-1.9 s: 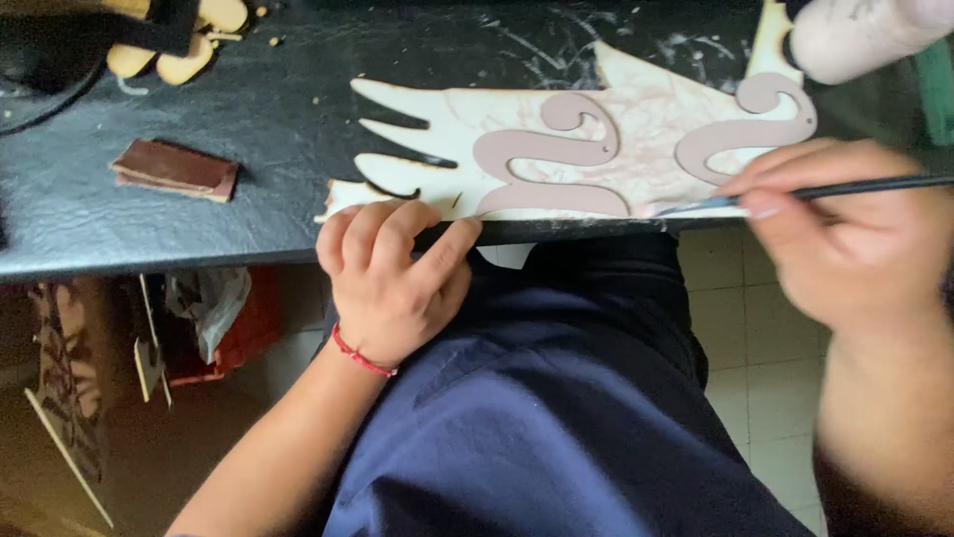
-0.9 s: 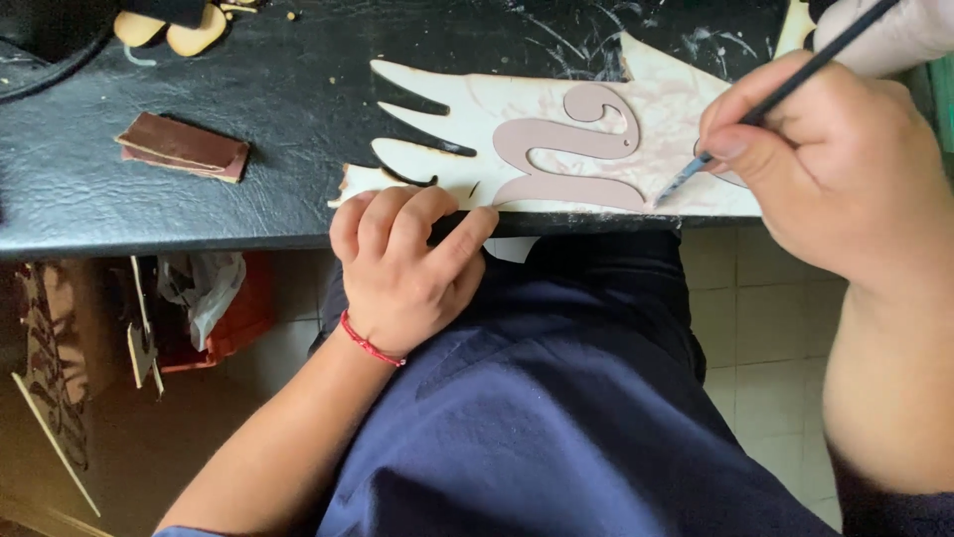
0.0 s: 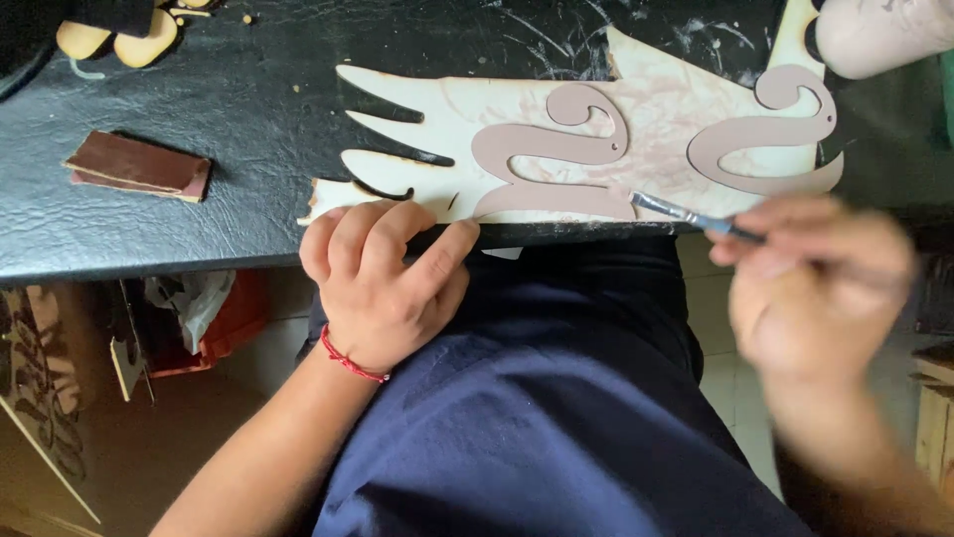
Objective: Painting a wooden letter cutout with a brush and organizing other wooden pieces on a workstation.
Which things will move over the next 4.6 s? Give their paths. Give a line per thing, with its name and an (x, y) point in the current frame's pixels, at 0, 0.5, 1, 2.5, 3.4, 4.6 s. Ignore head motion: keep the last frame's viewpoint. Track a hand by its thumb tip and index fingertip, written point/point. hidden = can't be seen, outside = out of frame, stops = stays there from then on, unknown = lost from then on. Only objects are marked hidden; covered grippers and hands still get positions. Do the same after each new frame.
black paintbrush: (760, 240) (670, 303) (709, 318) (803, 223) (808, 172) (865, 259)
right hand: (745, 248)/(772, 252) (644, 288)/(655, 300) (662, 296)/(668, 308) (723, 211)/(760, 211) (752, 138)/(776, 169) (789, 230)/(817, 231)

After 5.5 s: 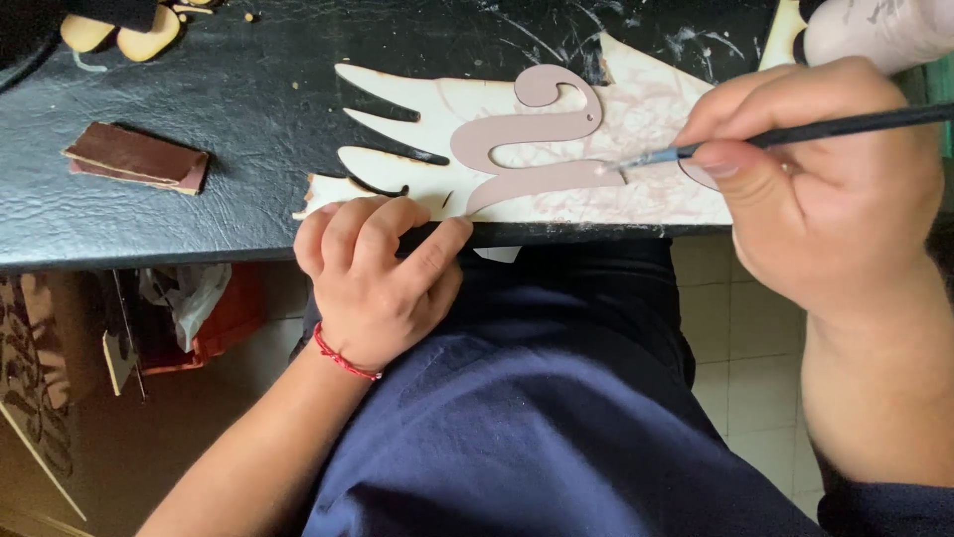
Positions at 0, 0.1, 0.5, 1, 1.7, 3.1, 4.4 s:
black paintbrush: (783, 137) (784, 140) (785, 148) (794, 125) (798, 80) (693, 15) (669, 23)
left hand: (445, 235)/(461, 221) (443, 234)/(462, 222) (441, 232)/(462, 222) (442, 233)/(461, 221) (430, 238)/(459, 223) stops
right hand: (703, 147)/(731, 128) (692, 145)/(704, 137) (713, 151)/(734, 144) (745, 135)/(766, 116) (717, 95)/(732, 95) (588, 27)/(625, 34) (563, 68)/(585, 58)

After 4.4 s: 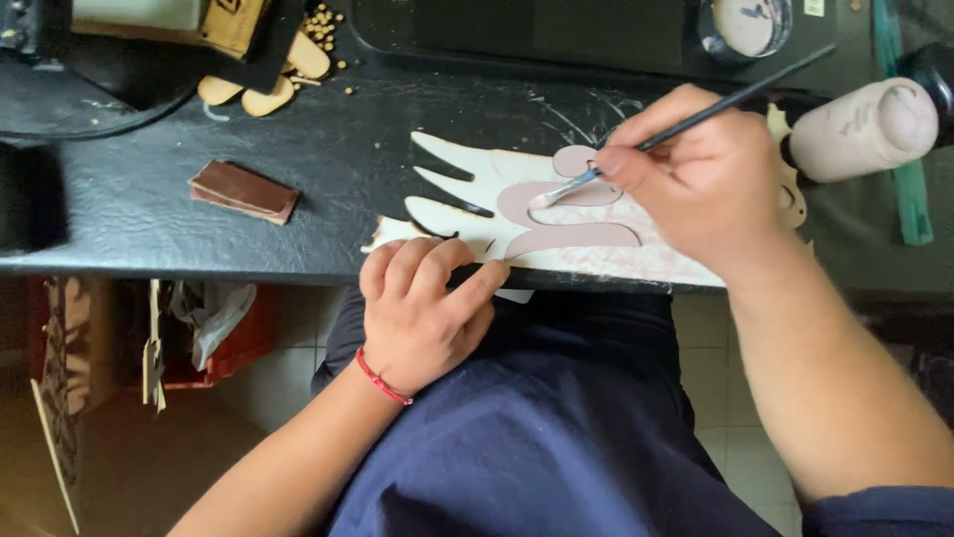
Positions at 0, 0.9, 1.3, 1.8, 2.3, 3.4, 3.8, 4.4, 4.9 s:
black paintbrush: (683, 125) (871, 182) (902, 273) (941, 390) outside outside outside (869, 344) (877, 341)
pink wooden double-curve letter: (566, 197) (566, 197) (566, 197) (575, 205) (571, 215) (617, 214) (620, 216) (655, 219) (655, 217)
left hand: (474, 275)/(502, 264) (481, 281)/(503, 267) (494, 283)/(496, 232) (588, 260)/(603, 175) (588, 261)/(614, 184) (633, 266)/(685, 189) (634, 258)/(661, 190) (661, 253)/(685, 195) (653, 256)/(705, 188)
right hand: (597, 149)/(616, 144) (921, 163)/(878, 165) unknown

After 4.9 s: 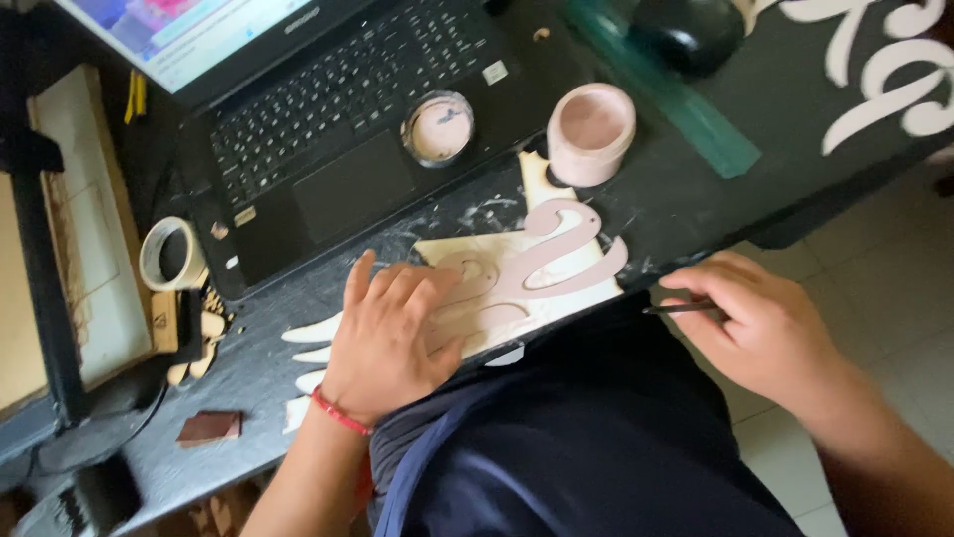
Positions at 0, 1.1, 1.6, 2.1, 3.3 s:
black paintbrush: (708, 307) outside outside outside hidden
pink wooden double-curve letter: (470, 298) (453, 314) stops
pale wooden letter P: (890, 92) (892, 100) outside outside (927, 87)
black computer mouse: (686, 30) (686, 30) (686, 30) (686, 30) (651, 31)
left hand: (457, 343)/(454, 279) (446, 359)/(440, 297) (446, 361)/(412, 295) (427, 369)/(402, 320) (372, 424)/(350, 365)
right hand: (675, 301)/(670, 287) outside outside outside (639, 64)/outside

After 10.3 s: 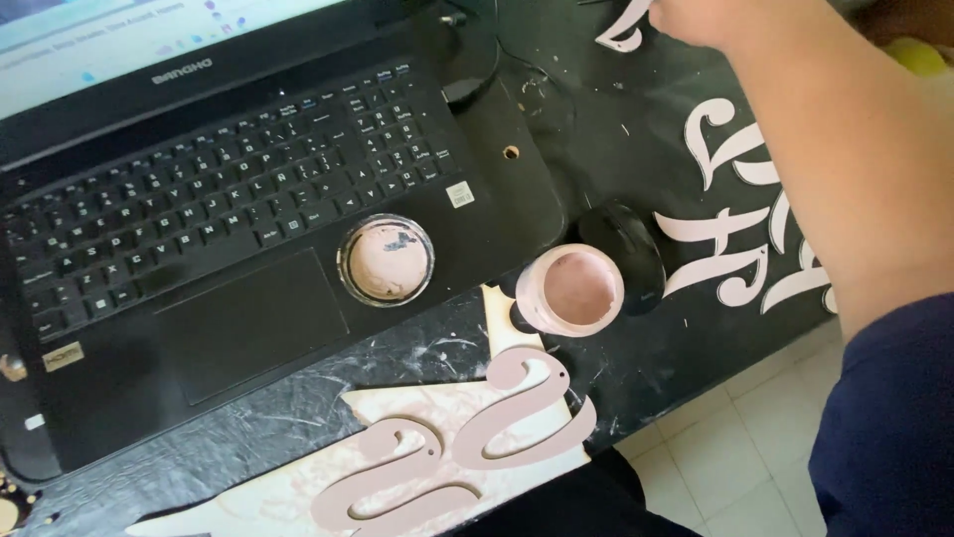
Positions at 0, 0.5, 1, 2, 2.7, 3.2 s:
black paintbrush: hidden (690, 74) (656, 172) (549, 482) (714, 220) (853, 0)
pink wooden double-curve letter: (388, 480) (388, 480) (388, 480) (398, 485) (307, 463) (623, 8)
pink wooden letter U: (522, 409) (522, 409) (522, 409) (494, 441) (715, 430) (806, 13)
pale wooden letter I: hidden (651, 85) (699, 219) stops
left hand: (141, 526)/(100, 474) outside outside outside outside (633, 42)/outside

